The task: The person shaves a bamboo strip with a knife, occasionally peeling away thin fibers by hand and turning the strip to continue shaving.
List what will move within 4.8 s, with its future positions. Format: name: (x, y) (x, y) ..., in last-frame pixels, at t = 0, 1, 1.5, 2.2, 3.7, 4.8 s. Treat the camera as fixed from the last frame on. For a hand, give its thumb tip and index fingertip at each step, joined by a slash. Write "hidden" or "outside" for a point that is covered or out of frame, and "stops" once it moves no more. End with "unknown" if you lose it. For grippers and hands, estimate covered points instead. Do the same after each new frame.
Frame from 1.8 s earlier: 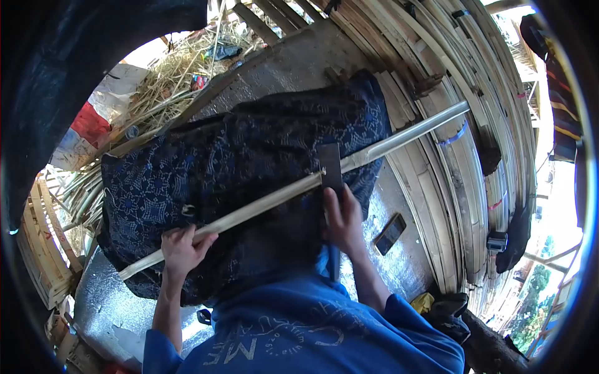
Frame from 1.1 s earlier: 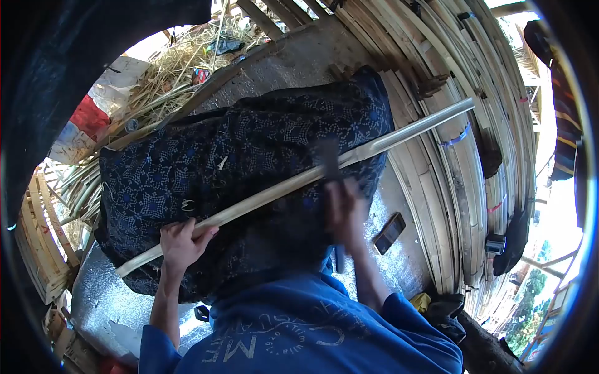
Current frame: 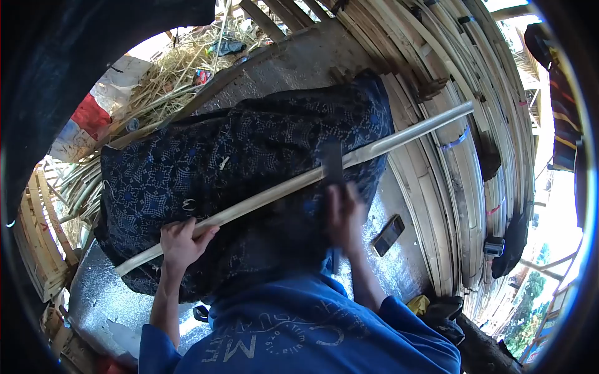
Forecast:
long pale bamboo strip: (296, 184) (293, 186) (291, 185) (299, 182) (302, 182) (369, 144)
broad-bladed knife with metal handle: (333, 198) (390, 195) (317, 202) (365, 188) (295, 226) (369, 186)
left hand: (217, 227)/(194, 232) (218, 225)/(195, 230) (218, 224)/(194, 230) (221, 227)/(199, 231) (219, 230)/(199, 234) (240, 203)/(217, 192)
right hand: (353, 189)/(349, 196) (379, 179)/(367, 183) (319, 191)/(323, 184) (353, 178)/(352, 183) (301, 213)/(304, 211) (358, 174)/(356, 174)

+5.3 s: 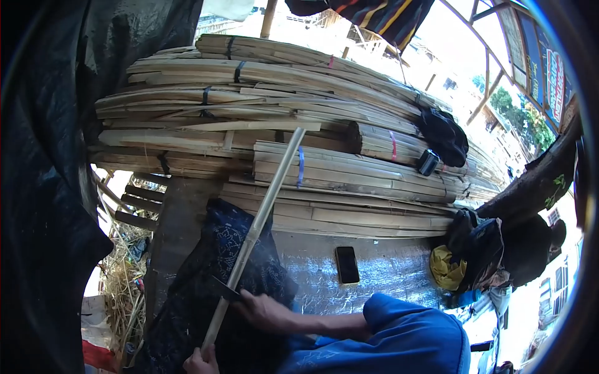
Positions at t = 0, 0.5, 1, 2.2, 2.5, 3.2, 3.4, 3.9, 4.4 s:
long pale bamboo strip: (245, 252) (236, 288) (223, 312) (235, 283) (233, 289) (228, 304) (220, 314) (211, 333) (208, 323)
broad-bladed knife with metal handle: (257, 307) (265, 317) (263, 290) (232, 336) (232, 336) (232, 336) (232, 336) (232, 336) (249, 288)
smartphone with yellowish case: (347, 266) (347, 266) (347, 266) (347, 262) (348, 261) (364, 255) (362, 251) (324, 283) hidden
left hand: (213, 345)/(202, 350) (213, 348)/(205, 359) (213, 353)/(204, 359) (213, 349)/(179, 338) (213, 350)/(180, 337) (211, 350)/(179, 338) (212, 349)/(179, 337) (208, 368)/(175, 356) (197, 363)/(187, 369)
right hand: (238, 296)/(245, 293) (236, 305)/(240, 299) (239, 291)/(246, 291) (346, 266)/(356, 258) (336, 270)/(356, 252) (352, 266)/(369, 248) (355, 262)/(368, 242) (301, 280)/(301, 267) (247, 299)/(248, 291)

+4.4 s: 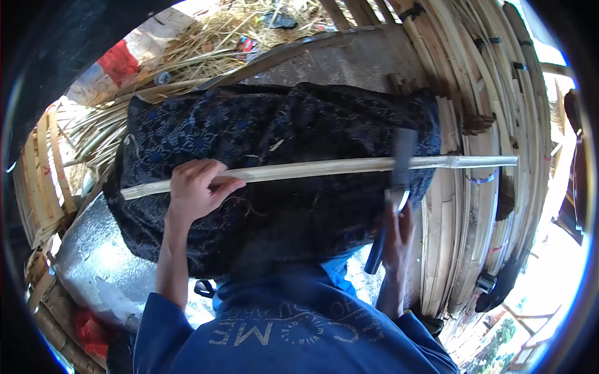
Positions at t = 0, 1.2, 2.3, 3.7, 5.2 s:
long pale bamboo strip: (318, 168) (291, 175) (299, 173) (328, 173) (364, 160)
broad-bladed knife with metal handle: (396, 198) (388, 201) (399, 176) (478, 198) (428, 211)
left hand: (244, 185)/(221, 177) (177, 167)/(160, 149) (237, 186)/(205, 184) (243, 188)/(210, 184) (252, 187)/(217, 188)
right hand: (386, 205)/(386, 196) (392, 209)/(385, 203) (392, 174)/(410, 187) (481, 203)/(464, 191) (412, 211)/(410, 201)

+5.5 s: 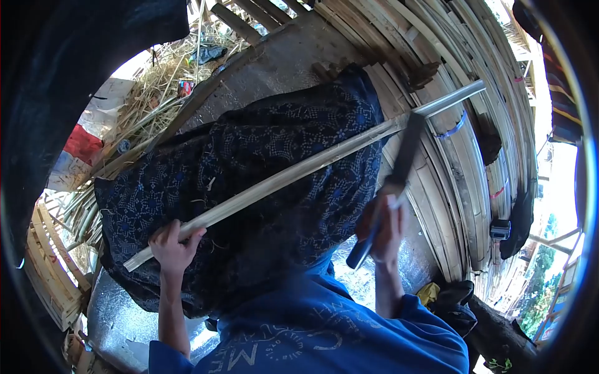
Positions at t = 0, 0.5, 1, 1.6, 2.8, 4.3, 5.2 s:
long pale bamboo strip: (303, 167) (305, 169) (303, 169) (304, 173) (299, 173) (288, 183) (286, 186)
broad-bladed knife with metal handle: (390, 192) (423, 199) (336, 196) (401, 202) (360, 208) (290, 226) (288, 226)
right hand: (391, 196)/(376, 195) (390, 192)/(377, 191) (330, 210)/(342, 198) (391, 204)/(375, 208) (355, 213)/(344, 216) (293, 228)/(293, 227) (291, 226)/(292, 226)

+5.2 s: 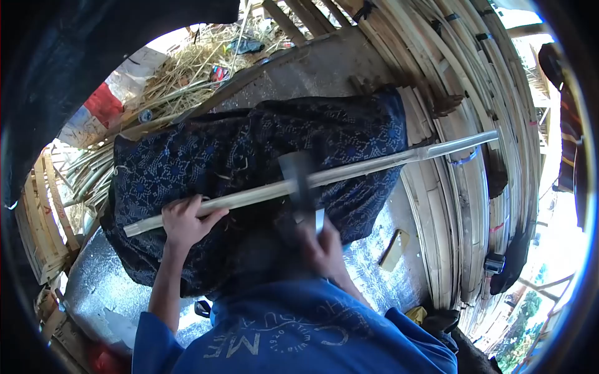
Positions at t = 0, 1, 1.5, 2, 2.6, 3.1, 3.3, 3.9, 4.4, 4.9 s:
long pale bamboo strip: (312, 180) (303, 178) (294, 181) (285, 184) (292, 184) stops
broad-bladed knife with metal handle: (309, 217) (398, 200) (369, 202) (359, 197) (332, 207) (370, 210) (331, 213) (401, 213) (326, 219) (347, 215)
left hand: (224, 211)/(198, 208) (240, 205)/(258, 182) (301, 182)/(282, 183) (271, 191)/(260, 187) (283, 197)/(265, 189) (248, 207)/(221, 205) stops
right hand: (313, 217)/(312, 218) (395, 197)/(387, 202) (366, 201)/(357, 203) (361, 196)/(350, 195) (330, 209)/(323, 212) (366, 218)/(356, 218) (333, 219)/(329, 215) (377, 218)/(364, 220) (323, 225)/(318, 225) (334, 221)/(331, 221)

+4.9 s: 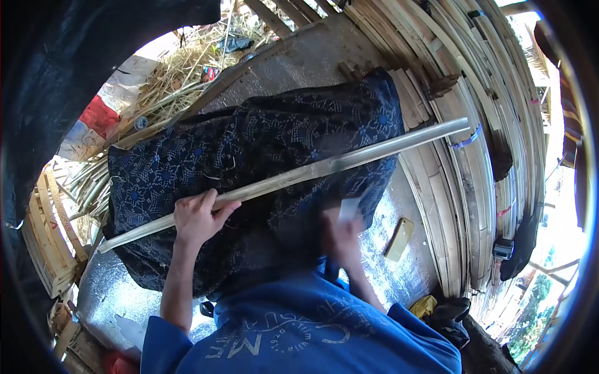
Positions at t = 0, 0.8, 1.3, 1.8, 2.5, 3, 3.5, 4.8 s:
long pale bamboo strip: (285, 179) (272, 186) (273, 186) (261, 189) (260, 188) (254, 192) (245, 195) (270, 190)
broad-bladed knife with metal handle: (342, 208) (420, 187) (341, 201) (308, 221) (334, 206) (299, 213) (399, 195) (409, 176)
left hand: (239, 201)/(213, 205) (227, 207)/(213, 187) (273, 197)/(250, 192) (242, 205)/(222, 203) (242, 203)/(223, 201) (240, 206)/(221, 202) (211, 214)/(192, 213) (251, 204)/(227, 203)
right hand: (328, 215)/(326, 215) (423, 188)/(404, 190) (336, 205)/(330, 202) (308, 226)/(310, 213) (331, 207)/(327, 213) (293, 219)/(297, 209) (398, 195)/(394, 181) (413, 149)/(402, 160)

